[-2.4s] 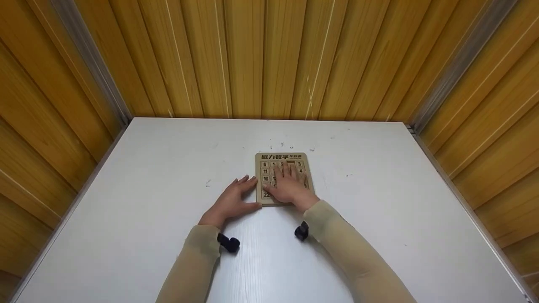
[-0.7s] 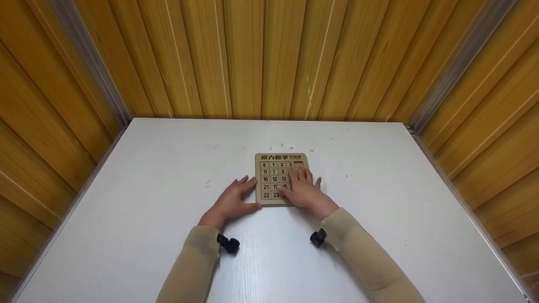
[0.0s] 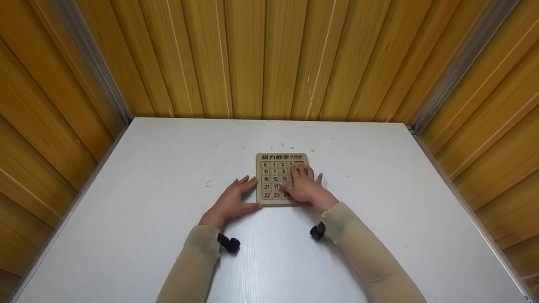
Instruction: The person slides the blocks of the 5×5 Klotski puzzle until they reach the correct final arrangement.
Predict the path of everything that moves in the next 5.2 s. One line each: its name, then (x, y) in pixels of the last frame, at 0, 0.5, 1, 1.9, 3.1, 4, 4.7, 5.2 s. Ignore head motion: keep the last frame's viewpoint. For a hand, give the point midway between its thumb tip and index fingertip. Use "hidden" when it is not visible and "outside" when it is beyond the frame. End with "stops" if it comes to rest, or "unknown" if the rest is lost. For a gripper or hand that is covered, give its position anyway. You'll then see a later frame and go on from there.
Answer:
right hand: (291, 177) (292, 184) (294, 190) (295, 190) (297, 199) (297, 202) (290, 211) (294, 210)

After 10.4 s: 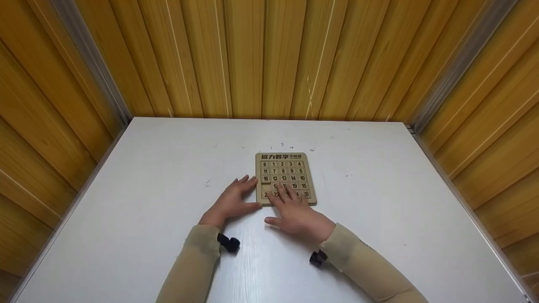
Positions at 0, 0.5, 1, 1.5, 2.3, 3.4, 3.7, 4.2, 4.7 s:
right hand: (270, 207) (269, 190) (268, 193) (268, 197) (269, 183) unknown

